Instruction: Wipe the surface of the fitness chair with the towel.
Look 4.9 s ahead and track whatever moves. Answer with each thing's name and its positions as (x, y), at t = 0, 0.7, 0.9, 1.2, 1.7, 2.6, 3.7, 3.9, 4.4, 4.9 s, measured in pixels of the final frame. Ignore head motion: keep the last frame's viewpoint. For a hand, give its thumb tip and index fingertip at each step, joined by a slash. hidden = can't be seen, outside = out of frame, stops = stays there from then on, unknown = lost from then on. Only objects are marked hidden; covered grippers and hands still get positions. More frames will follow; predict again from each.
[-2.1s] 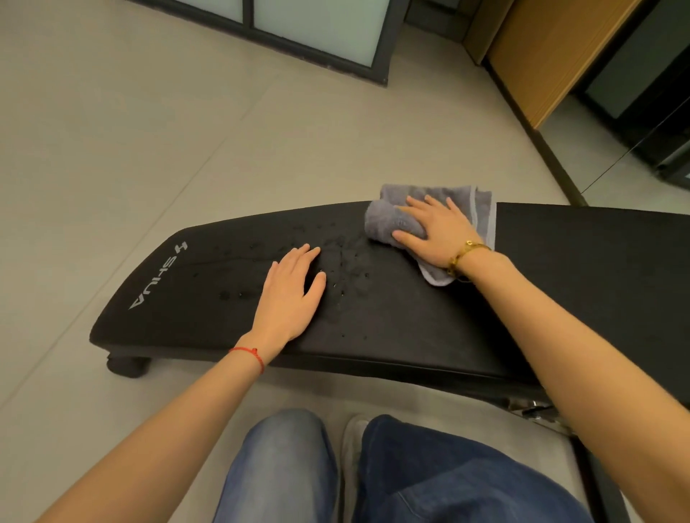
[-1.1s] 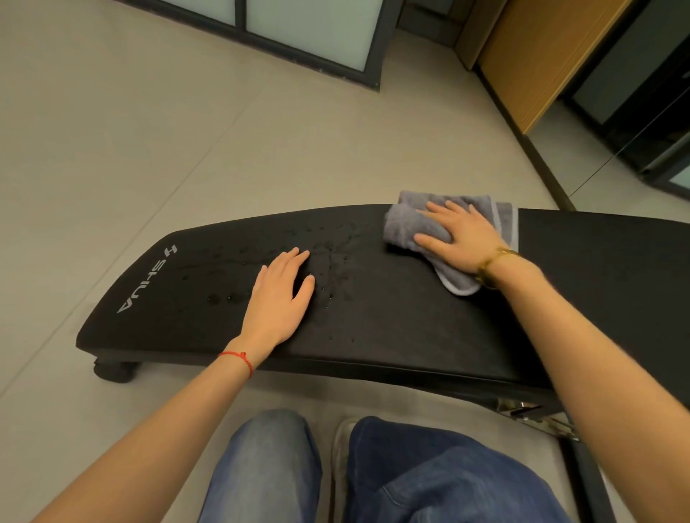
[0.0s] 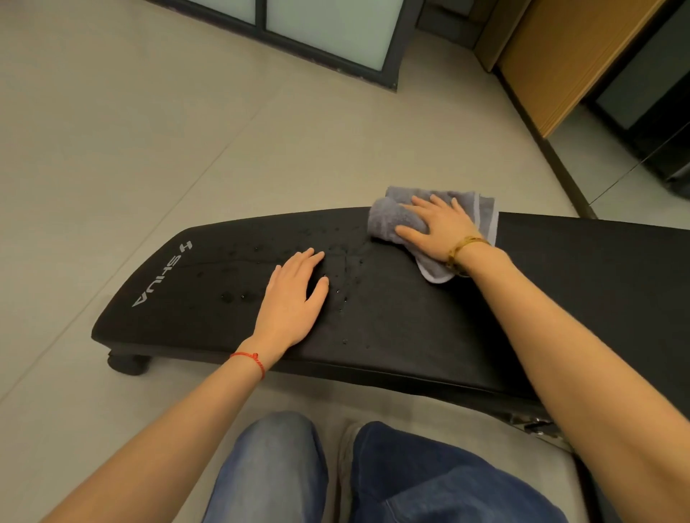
gray folded towel: (434, 225) (397, 299) (429, 281) (413, 288) (403, 280) (404, 226) (398, 228) (385, 303) (384, 294) (380, 253)
left hand: (324, 276)/(320, 250) (322, 277)/(320, 251) (323, 276)/(320, 251) (322, 276)/(320, 250) (323, 276)/(320, 250) (279, 285)/(276, 260) stops
right hand: (397, 228)/(400, 203) (363, 315)/(351, 272) (398, 290)/(386, 251) (378, 302)/(368, 261) (368, 291)/(360, 253) (368, 230)/(375, 207) (362, 234)/(365, 208) (353, 325)/(337, 283) (351, 312)/(338, 272) (344, 266)/(343, 235)

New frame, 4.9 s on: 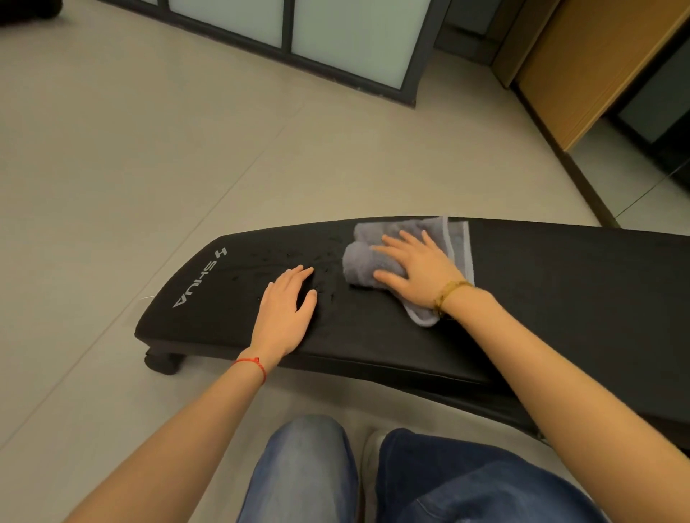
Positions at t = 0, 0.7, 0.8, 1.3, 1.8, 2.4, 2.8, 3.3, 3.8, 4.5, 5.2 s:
gray folded towel: (410, 260) (408, 310) (412, 290) (369, 295) (342, 306) (359, 272) (343, 304) (349, 303) (350, 305) (376, 263) (367, 242)
left hand: (311, 290)/(310, 267) (312, 288)/(309, 266) (312, 288)/(309, 267) (262, 289)/(257, 271) stops
right hand: (376, 271)/(374, 243) (378, 327)/(361, 288) (384, 303)/(367, 269) (347, 312)/(327, 282) (320, 326)/(300, 295) (333, 288)/(324, 256) (321, 328)/(300, 296) (323, 328)/(303, 294) (320, 327)/(303, 293) (344, 274)/(343, 245) (335, 252)/(334, 228)

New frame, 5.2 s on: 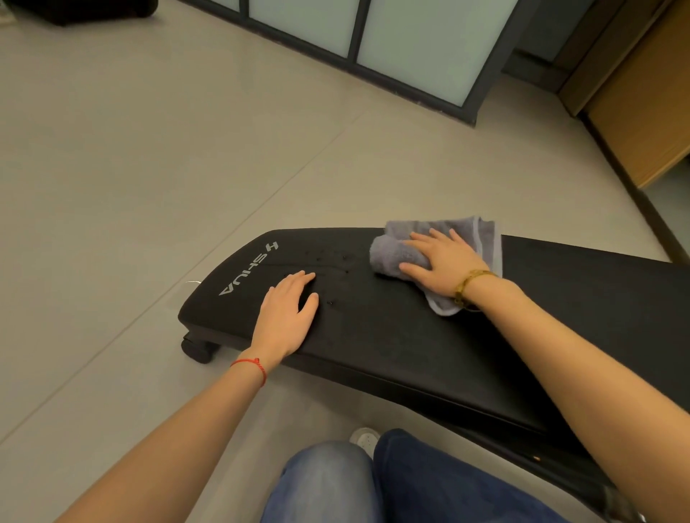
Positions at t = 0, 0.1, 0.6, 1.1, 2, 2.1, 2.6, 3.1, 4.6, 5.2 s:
gray folded towel: (438, 257) (419, 289) (418, 264) (405, 248) (354, 287) (360, 270) (339, 299) (329, 303) (339, 246) (324, 274)
left hand: (313, 292)/(312, 271) (313, 292)/(311, 271) (312, 291)/(312, 270) (310, 290)/(311, 271) (266, 283)/(264, 271) (261, 284)/(262, 272) (242, 287)/(248, 268) stops
right hand: (401, 264)/(401, 237) (384, 302)/(376, 267) (382, 274)/(381, 245) (371, 253)/(373, 231) (327, 312)/(308, 286) (333, 283)/(321, 262) (307, 315)/(304, 285) (292, 319)/(293, 287) (305, 250)/(315, 233) (292, 284)/(296, 259)

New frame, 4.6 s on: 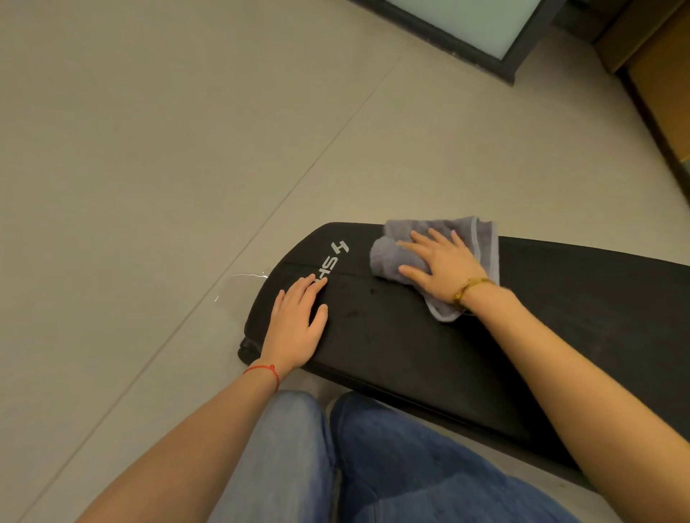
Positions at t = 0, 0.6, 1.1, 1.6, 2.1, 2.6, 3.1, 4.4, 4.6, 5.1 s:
gray folded towel: (437, 260) (438, 305) (421, 289) (424, 273) (416, 265) (403, 261) (369, 249) (366, 330) (396, 366) (384, 349)
left hand: (321, 303)/(322, 278) (321, 303)/(321, 277) (320, 303)/(321, 277) (321, 304)/(322, 278) (322, 304)/(322, 278) (295, 307)/(290, 286) (271, 316)/(267, 295) (274, 325)/(276, 299) (284, 330)/(290, 304) (286, 328)/(293, 305)
right hand: (398, 266)/(401, 240) (403, 318)/(393, 279) (384, 306)/(380, 271) (386, 282)/(387, 253) (379, 281)/(376, 248) (367, 270)/(368, 244) (335, 257)/(337, 234) (330, 340)/(318, 313) (348, 388)/(347, 342) (346, 365)/(335, 319)

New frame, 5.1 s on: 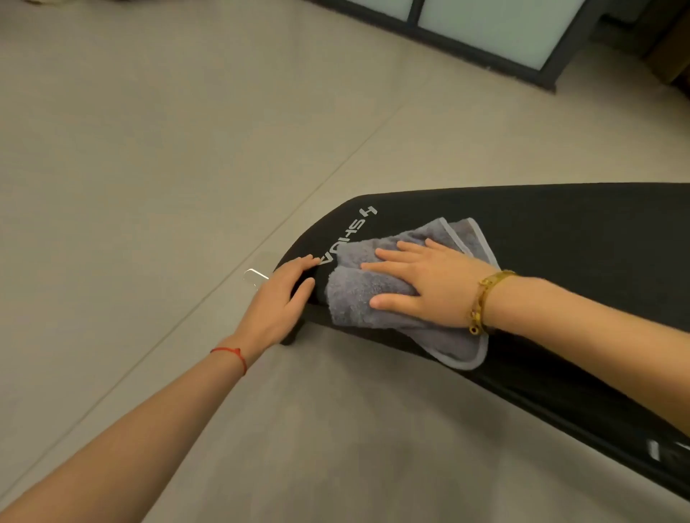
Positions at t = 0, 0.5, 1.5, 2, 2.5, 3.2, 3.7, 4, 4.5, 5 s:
gray folded towel: (414, 285) (572, 241) (476, 196) (414, 203) (470, 204) (651, 206) outside outside outside outside
left hand: (309, 279)/(318, 260) (409, 262)/(389, 241) (389, 207)/(371, 197) (386, 211)/(371, 201) (426, 207)/(400, 198) (607, 209)/(557, 194) outside outside outside outside
right hand: (371, 296)/(360, 256) (523, 240)/(504, 208) (451, 180)/(449, 190) (399, 188)/(395, 193) (449, 185)/(443, 194) (622, 181)/(597, 193) outside outside outside outside

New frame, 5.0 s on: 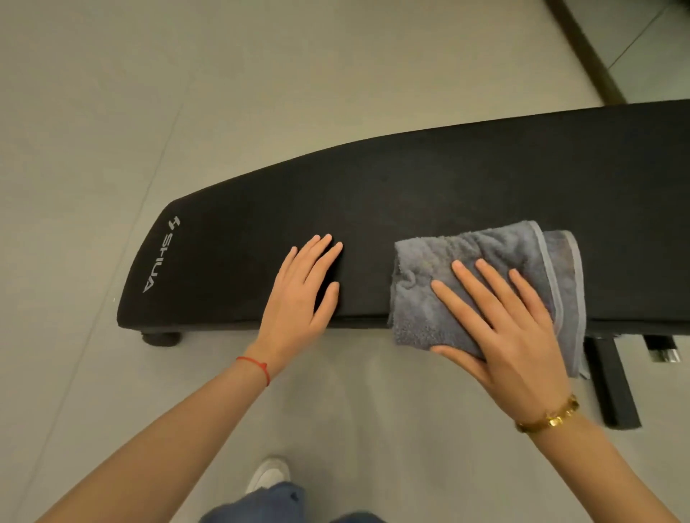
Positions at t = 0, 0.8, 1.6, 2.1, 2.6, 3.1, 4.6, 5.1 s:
gray folded towel: (488, 295) (392, 299) (322, 295) (271, 288) (278, 295) (169, 300) (321, 295) (422, 308)
left hand: (332, 279)/(336, 245) (255, 299)/(251, 270) (232, 304)/(231, 275) (191, 305)/(185, 284) (146, 310)/(142, 294) (122, 323)/(125, 307) (246, 288)/(237, 261) (235, 287)/(237, 260)
right hand: (431, 337)/(444, 277) (345, 336)/(335, 283) (308, 341)/(286, 294) (256, 337)/(236, 290) (257, 329)/(235, 286) (157, 330)/(130, 299) (283, 323)/(277, 284) (376, 329)/(379, 280)

